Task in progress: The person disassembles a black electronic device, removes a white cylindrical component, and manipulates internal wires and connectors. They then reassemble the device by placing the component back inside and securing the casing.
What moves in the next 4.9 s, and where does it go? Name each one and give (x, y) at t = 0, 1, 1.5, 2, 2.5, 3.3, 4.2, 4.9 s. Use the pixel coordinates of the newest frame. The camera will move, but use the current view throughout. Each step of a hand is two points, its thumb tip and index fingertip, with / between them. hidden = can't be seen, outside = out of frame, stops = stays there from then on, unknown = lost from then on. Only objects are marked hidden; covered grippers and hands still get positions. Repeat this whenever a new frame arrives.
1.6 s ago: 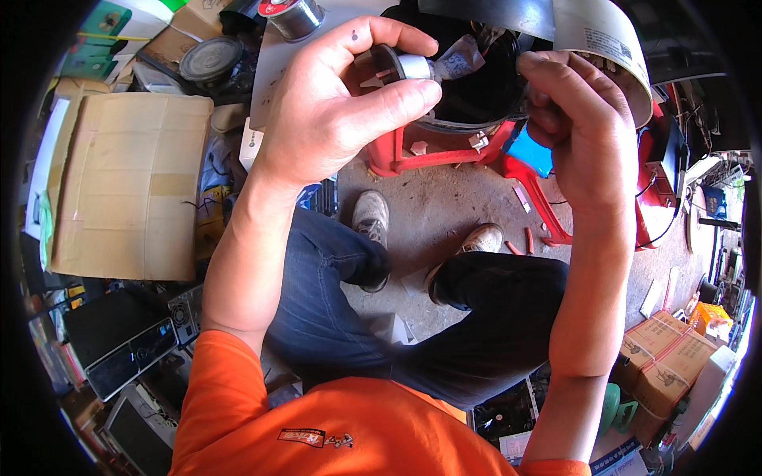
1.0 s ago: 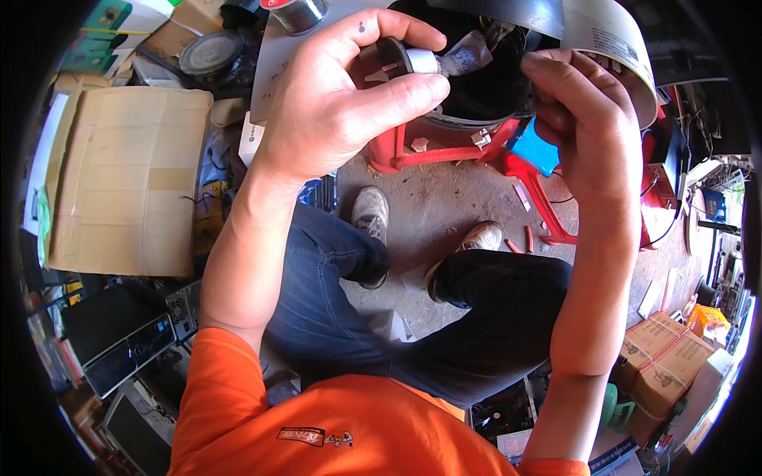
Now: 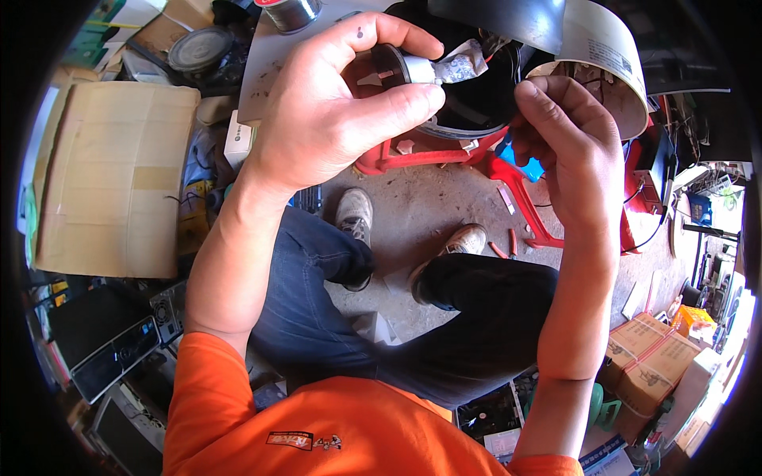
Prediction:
black curved device cover: (500, 18) (503, 21) (500, 19) (494, 10) (496, 8) (488, 5) stops
left hand: (430, 94)/(436, 50) (429, 104)/(438, 57) (427, 104)/(433, 52) (431, 107)/(434, 53) (435, 122)/(438, 51) (433, 124)/(428, 54) (409, 109)/(431, 43) (412, 117)/(432, 49)
right hand: (527, 87)/(518, 95) (531, 95)/(516, 96) (522, 88)/(495, 85) (524, 92)/(503, 83) (526, 99)/(506, 85) (503, 108)/(494, 90) (515, 109)/(500, 91) (495, 124)/(477, 110)

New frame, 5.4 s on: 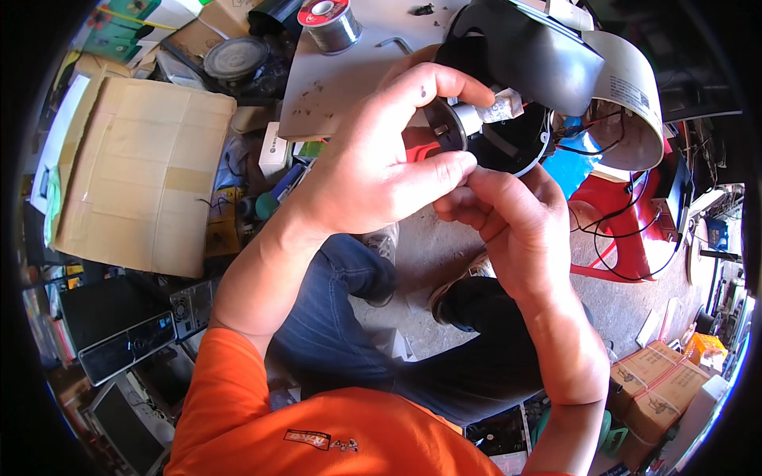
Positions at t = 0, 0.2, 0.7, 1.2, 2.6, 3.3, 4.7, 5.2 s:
black round device housing: (498, 126) (497, 133) (491, 117) (490, 131) (505, 132) (514, 137) (544, 148) (547, 148)
black curved device cover: (536, 57) (540, 64) (533, 57) (525, 61) (519, 50) (522, 56) (532, 54) (528, 47)
left hand: (463, 159)/(478, 99) (459, 166)/(477, 105) (466, 173)/(453, 42) (425, 85)/(446, 61) (448, 98)/(460, 70) (449, 76)/(466, 76) (508, 127)/(500, 75) (513, 132)/(499, 72)
right hand: (481, 173)/(466, 157) (483, 179)/(464, 166) (492, 179)/(463, 173) (488, 182)/(462, 169) (538, 181)/(501, 196) (560, 173)/(515, 199) (614, 170)/(551, 153) (617, 173)/(550, 153)

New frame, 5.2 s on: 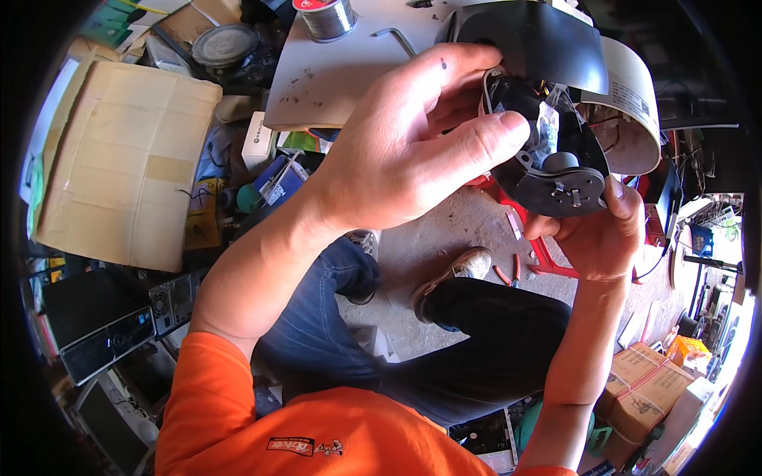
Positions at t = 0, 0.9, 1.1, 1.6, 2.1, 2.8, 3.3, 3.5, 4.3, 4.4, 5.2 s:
black round device housing: (548, 148) (541, 150) (541, 148) (545, 151) (520, 137) (491, 130) (491, 131) (492, 131) (504, 134) stops
black curved device cover: (536, 45) (543, 53) (536, 48) (539, 54) (529, 29) (522, 29) (528, 34) (531, 34) (536, 34) (538, 36) (538, 49)
left hand: (521, 128)/(504, 67) (506, 136)/(505, 65) (503, 139)/(505, 71) (500, 148)/(506, 86) (467, 102)/(491, 62) (455, 99)/(485, 56) (460, 106)/(489, 48) (463, 104)/(491, 43) (488, 99)/(507, 52) (493, 101)/(508, 59) (481, 68)/(500, 47)
right hand: (615, 177)/(548, 153) (597, 190)/(542, 150) (597, 189)/(541, 151) (604, 189)/(544, 146) (583, 180)/(525, 138) (548, 123)/(562, 91) (535, 112)/(544, 84) (543, 105)/(541, 86) (554, 115)/(550, 83) (558, 114)/(551, 82) (553, 114)/(542, 83)

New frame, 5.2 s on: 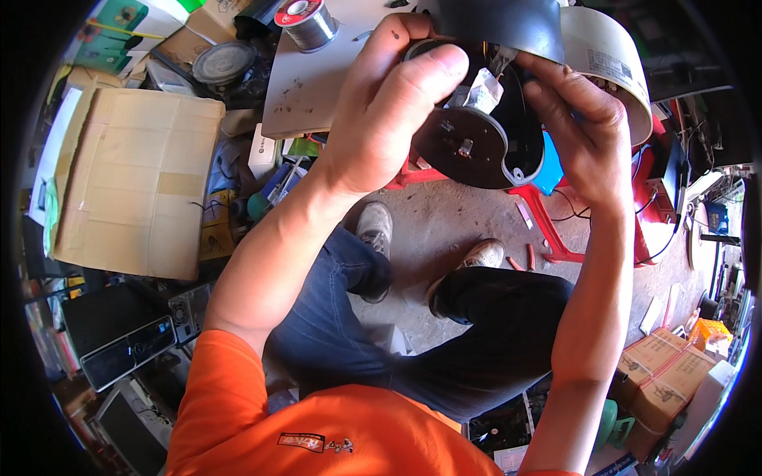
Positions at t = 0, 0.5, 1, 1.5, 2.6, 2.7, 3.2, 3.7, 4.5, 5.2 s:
black round device housing: (479, 117) (491, 120) (504, 127) (502, 124) (471, 133) (476, 129) (477, 116) (475, 113) (467, 105) (478, 122)
black curved device cover: (500, 26) (507, 24) (513, 25) (512, 32) (504, 33) (502, 34) (499, 18) (501, 25) (553, 35) (559, 52)
left hand: (436, 54)/(463, 32) (454, 43)/(469, 21) (501, 82)/(476, 31) (523, 140)/(483, 41) (442, 111)/(447, 35) (438, 105)/(442, 32) (463, 111)/(455, 30) (486, 130)/(464, 37) (479, 121)/(450, 22) (499, 171)/(468, 39)
right hand: (530, 90)/(513, 61) (534, 91)/(521, 58) (539, 98)/(531, 66) (537, 106)/(530, 79) (545, 142)/(534, 116) (550, 140)/(540, 112) outside (435, 27)/outside (571, 62)/outside (584, 106)/(568, 5)

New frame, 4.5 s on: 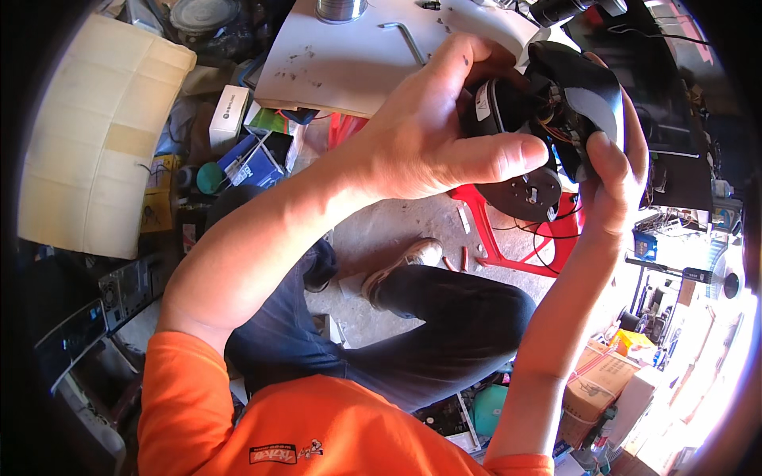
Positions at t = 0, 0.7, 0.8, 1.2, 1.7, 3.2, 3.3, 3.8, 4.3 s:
black round device housing: (514, 137) (517, 153) (517, 151) (518, 153) (528, 153) (504, 126) (512, 126) (516, 112) (509, 106)
black curved device cover: (583, 101) (585, 116) (586, 116) (586, 119) (576, 117) (565, 109) (567, 107) (570, 92) (565, 91)
left hand: (531, 158)/(515, 60) (531, 198)/(522, 79) (531, 194)/(521, 74) (593, 193)/(545, 67) (608, 137)/(536, 62) (552, 157)/(524, 60) (557, 153)/(536, 59) (568, 114)/(541, 46) (573, 110)/(538, 44)
right hand: (600, 134)/(594, 66) (600, 169)/(599, 79) (602, 165)/(598, 78) (605, 176)/(606, 98) (602, 176)/(584, 71) (575, 149)/(589, 84) (580, 143)/(588, 83) (587, 116)/(579, 75) (580, 116)/(582, 75)

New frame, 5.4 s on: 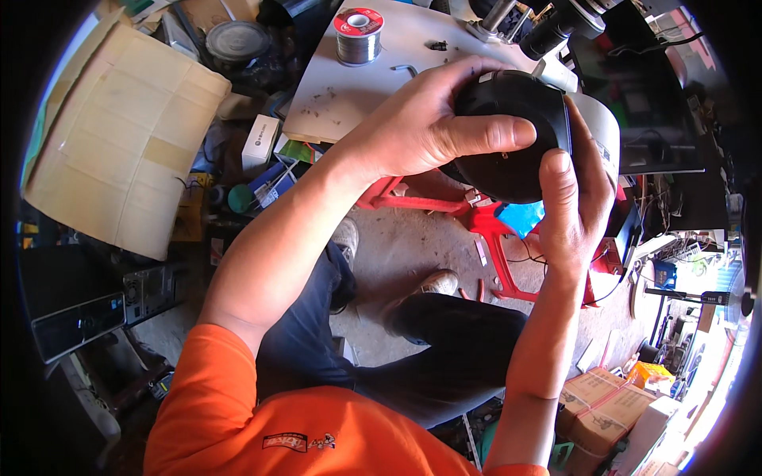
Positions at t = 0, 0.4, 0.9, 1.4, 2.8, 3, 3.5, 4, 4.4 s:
black round device housing: (498, 140) (506, 146) (499, 146) (495, 154) (469, 150) (449, 152) (405, 149) (399, 169) (407, 165)
black curved device cover: (542, 125) (547, 133) (540, 138) (531, 150) (489, 170) (474, 169) (424, 168) (427, 180) (435, 173)
left hand: (538, 141)/(525, 85) (530, 143)/(520, 80) (525, 205)/(520, 82) (507, 209)/(508, 94) (532, 138)/(489, 93) (512, 153)/(461, 92) (414, 204)/(430, 89) (423, 212)/(435, 100) (424, 202)/(439, 93)
right hand: (550, 150)/(568, 102) (584, 152)/(568, 101) (575, 161)/(566, 102) (523, 209)/(567, 136) (482, 195)/(445, 147) (468, 195)/(434, 150) (429, 204)/(417, 140) (430, 199)/(414, 147) (440, 182)/(423, 164)

